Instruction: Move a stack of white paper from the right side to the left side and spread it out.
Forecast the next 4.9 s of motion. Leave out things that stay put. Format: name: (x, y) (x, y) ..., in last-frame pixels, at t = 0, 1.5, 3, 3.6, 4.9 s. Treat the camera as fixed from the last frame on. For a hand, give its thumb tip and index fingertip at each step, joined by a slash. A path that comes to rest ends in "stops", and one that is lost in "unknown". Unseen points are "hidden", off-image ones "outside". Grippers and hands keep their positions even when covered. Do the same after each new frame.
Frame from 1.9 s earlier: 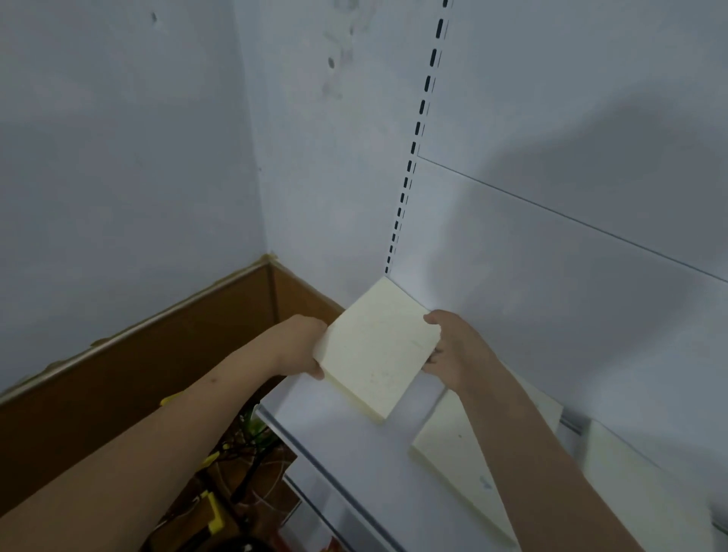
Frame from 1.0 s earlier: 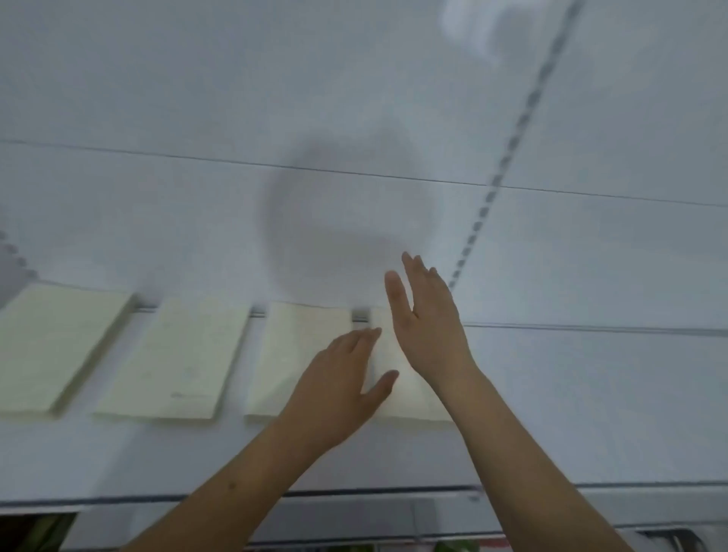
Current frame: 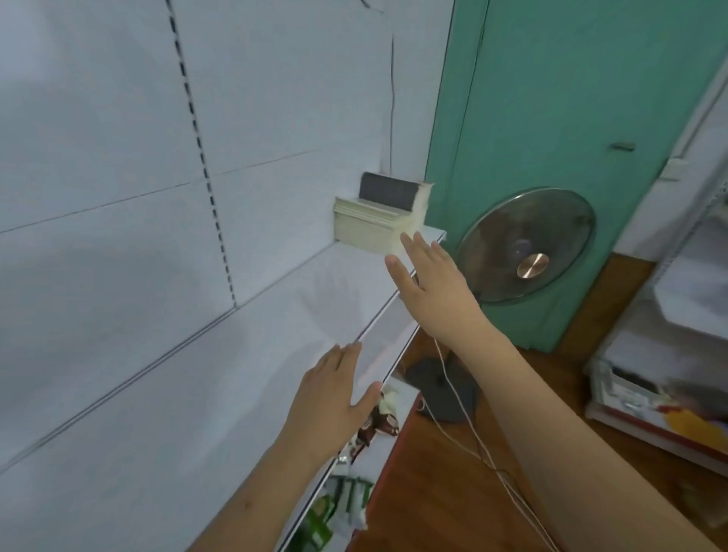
cream paper notebook bundle: hidden (357, 216) (304, 282) outside hidden
left hand: (381, 377)/(360, 338) (349, 230)/(343, 228) (286, 328)/(279, 332) outside unknown
right hand: (390, 257)/(403, 233) (390, 206)/(387, 196) (280, 261)/(275, 258) outside unknown

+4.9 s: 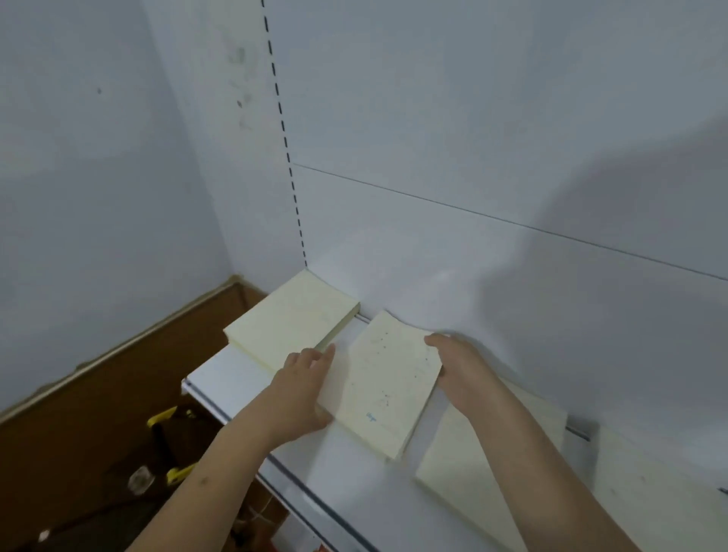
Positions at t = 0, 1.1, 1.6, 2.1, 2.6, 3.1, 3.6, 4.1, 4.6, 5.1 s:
cream paper notebook bundle: (381, 381) (499, 466) stops
left hand: (336, 410)/(333, 338) (507, 416)/(510, 345) unknown
right hand: (418, 336)/(428, 337) (580, 319)/(603, 309) unknown

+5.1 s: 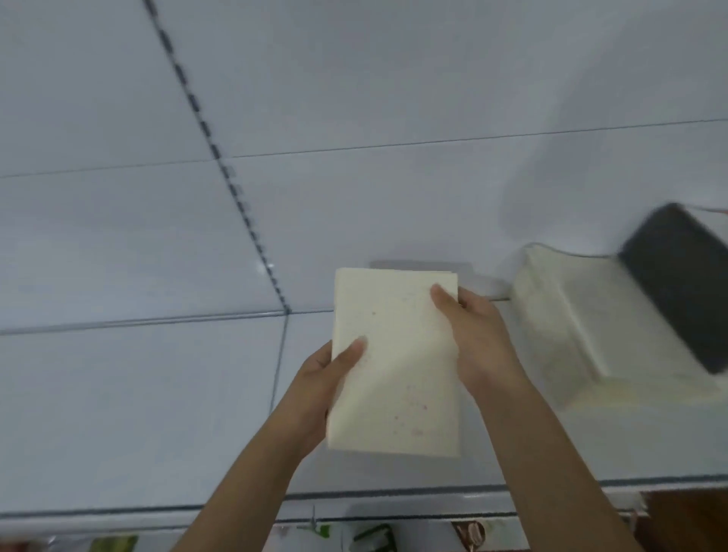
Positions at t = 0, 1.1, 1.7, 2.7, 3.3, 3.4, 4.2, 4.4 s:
cream paper notebook bundle: (396, 361) outside outside outside outside stops
left hand: (360, 342)/(372, 342) outside outside outside outside outside outside/(71, 551) outside/(227, 489)
right hand: (434, 288)/(422, 289) outside outside outside outside outside outside outside

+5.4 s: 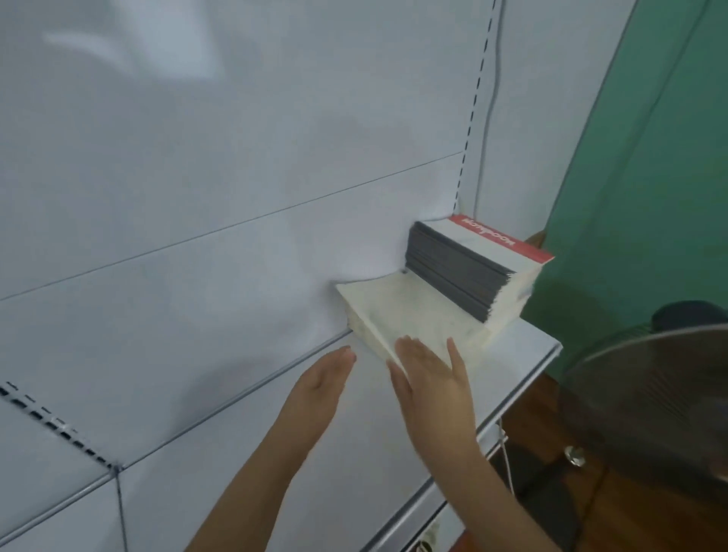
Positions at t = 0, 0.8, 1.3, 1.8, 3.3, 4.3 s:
cream paper notebook bundle: (404, 313) (337, 382) (268, 444) outside hidden hidden
left hand: (355, 347)/(359, 344) (297, 367)/(339, 362) (244, 441)/(253, 427) outside unknown
right hand: (396, 361)/(398, 349) (391, 365)/(389, 349) (295, 387)/(300, 355) outside unknown

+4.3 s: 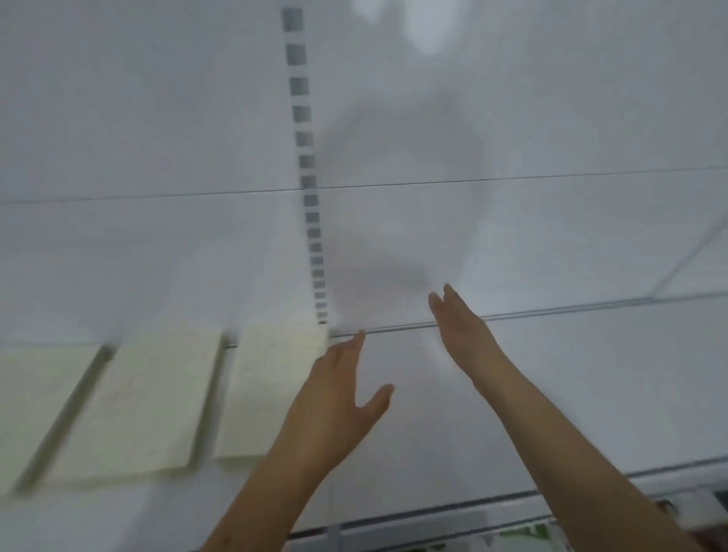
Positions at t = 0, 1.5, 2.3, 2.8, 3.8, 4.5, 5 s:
cream paper notebook bundle: hidden hidden outside outside outside outside (221, 475)
left hand: (395, 377)/(362, 317) outside outside outside outside outside outside
right hand: (431, 291)/(443, 278) outside outside outside outside (624, 437)/(620, 463) (244, 362)/(225, 369)

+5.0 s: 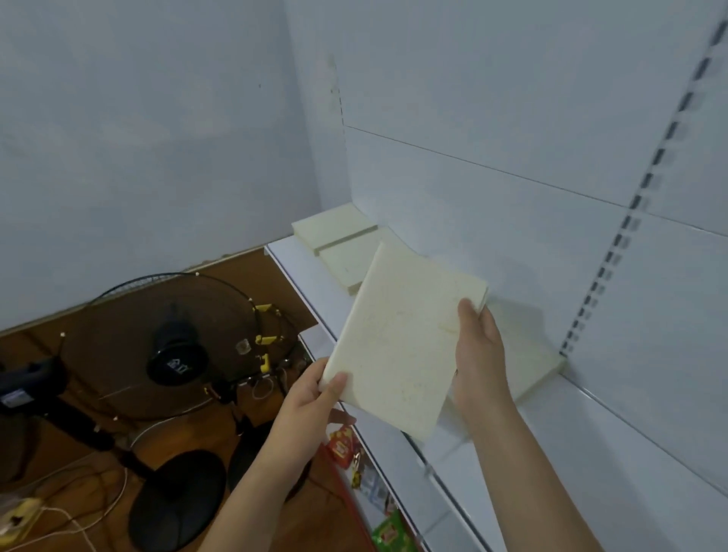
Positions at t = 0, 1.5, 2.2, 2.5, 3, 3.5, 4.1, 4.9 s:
cream paper notebook bundle: (404, 339) (325, 222) hidden hidden hidden hidden hidden hidden
left hand: (342, 373)/(353, 361) (296, 235)/(312, 217) (485, 321)/(518, 303) outside unknown
right hand: (464, 295)/(451, 292) (338, 193)/(354, 209) (548, 242)/(585, 259) unknown

